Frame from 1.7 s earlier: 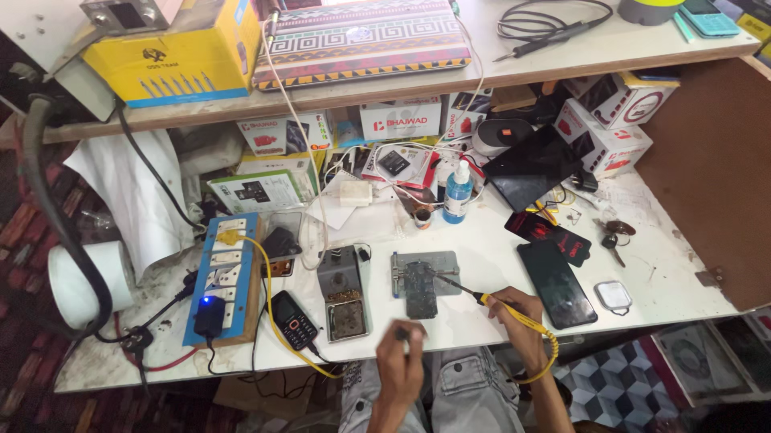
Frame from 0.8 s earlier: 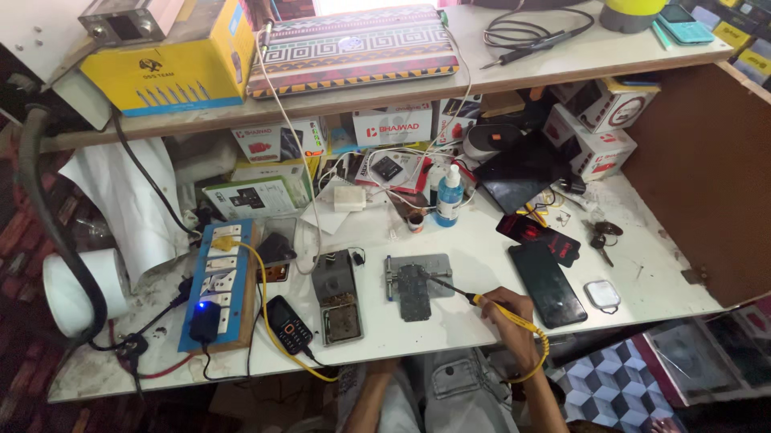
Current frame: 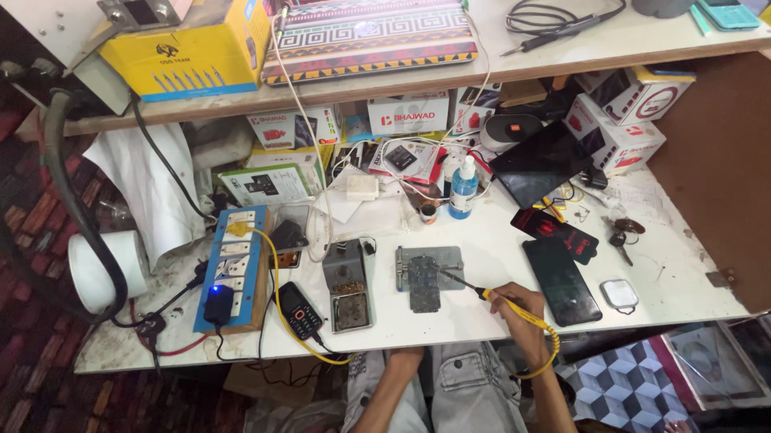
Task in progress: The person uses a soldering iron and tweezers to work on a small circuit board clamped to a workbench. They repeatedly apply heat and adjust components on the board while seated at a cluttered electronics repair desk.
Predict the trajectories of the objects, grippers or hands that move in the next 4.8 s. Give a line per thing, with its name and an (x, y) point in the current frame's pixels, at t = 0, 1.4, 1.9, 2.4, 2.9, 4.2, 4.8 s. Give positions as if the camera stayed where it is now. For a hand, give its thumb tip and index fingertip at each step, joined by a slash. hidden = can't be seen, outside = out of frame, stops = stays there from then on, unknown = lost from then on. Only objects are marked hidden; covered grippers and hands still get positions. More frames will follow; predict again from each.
small black and green precision tool: hidden (441, 403) (406, 293) (396, 268) (391, 272) (389, 275) (389, 269)
left hand: (424, 323)/(423, 312) (437, 411)/(436, 399) (413, 290)/(421, 293) (404, 264)/(409, 261) (398, 268)/(404, 263) (396, 271)/(402, 267) (396, 264)/(403, 262)

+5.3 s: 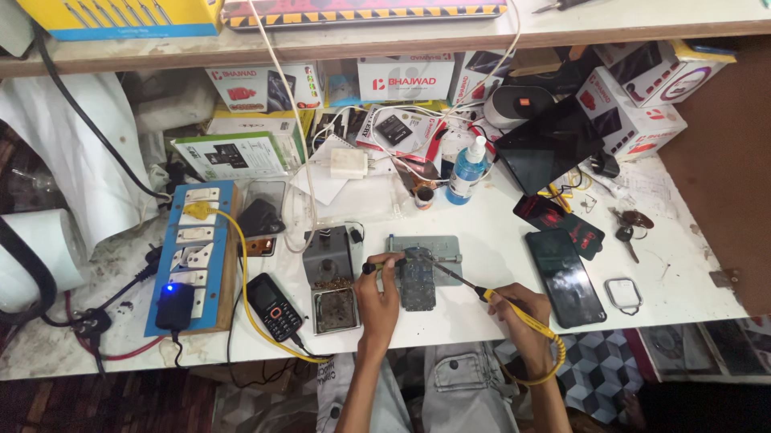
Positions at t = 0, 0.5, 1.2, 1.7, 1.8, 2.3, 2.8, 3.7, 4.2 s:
yellow soldering iron: (492, 296) (491, 293) (491, 297) (492, 295) (492, 295) (491, 297) (494, 297) (525, 263) (743, 142)
right hand: (497, 296)/(491, 298) (498, 298)/(491, 293) (496, 297)/(490, 297) (497, 298)/(491, 297) (496, 295)/(491, 297) (495, 297)/(489, 299) (500, 297)/(493, 295) (528, 267)/(526, 265) (749, 162)/(718, 160)

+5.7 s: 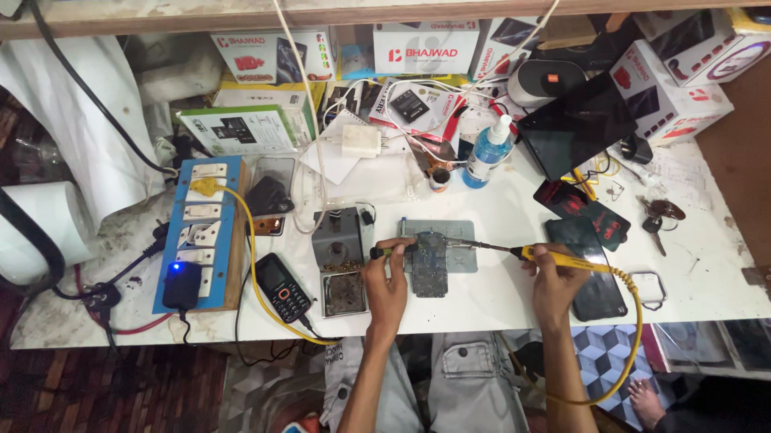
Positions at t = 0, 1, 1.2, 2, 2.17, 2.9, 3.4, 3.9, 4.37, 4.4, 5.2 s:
yellow soldering iron: (530, 253) (530, 245) (529, 243) (524, 248) (524, 247) (523, 247) (523, 249) (510, 246) (512, 247) stops
right hand: (539, 249)/(534, 250) (539, 239)/(536, 240) (537, 236)/(533, 237) (533, 243)/(528, 238) (532, 242)/(528, 238) (533, 241)/(528, 236) (531, 242)/(525, 239) (515, 240)/(512, 239) (517, 241)/(514, 239) (517, 242)/(514, 240) (523, 243)/(517, 243)

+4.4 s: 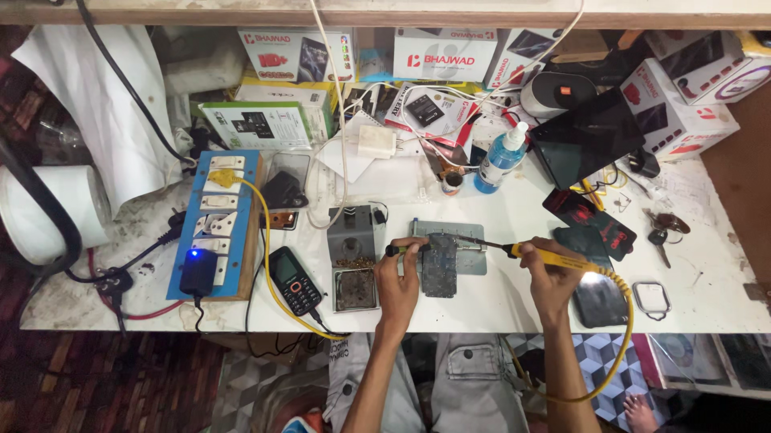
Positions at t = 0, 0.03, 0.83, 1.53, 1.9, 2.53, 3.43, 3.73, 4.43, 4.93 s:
yellow soldering iron: (522, 251) (521, 251) (524, 254) (528, 263) (526, 264) (518, 262) stops
right hand: (526, 246)/(523, 244) (526, 246)/(523, 244) (532, 248)/(527, 247) (537, 258)/(531, 258) (535, 260)/(530, 256) (527, 259)/(523, 256) stops

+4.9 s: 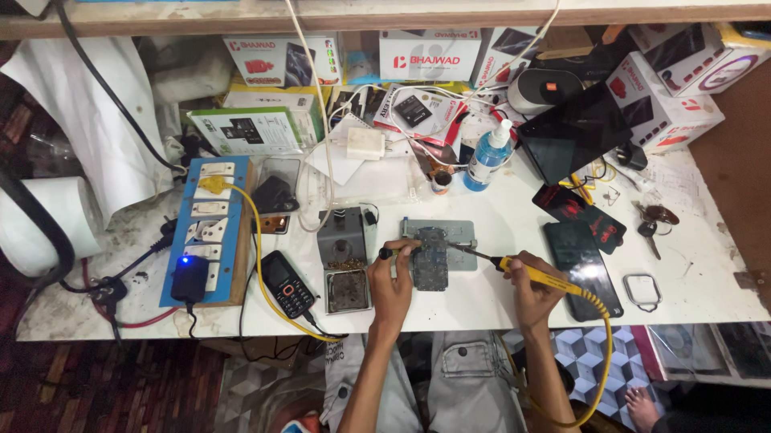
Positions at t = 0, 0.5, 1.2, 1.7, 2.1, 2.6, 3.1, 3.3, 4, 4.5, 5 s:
right hand: (516, 259)/(512, 257) (514, 258)/(513, 257) (510, 268)/(507, 264) (517, 267)/(513, 263) (513, 268)/(511, 263) stops

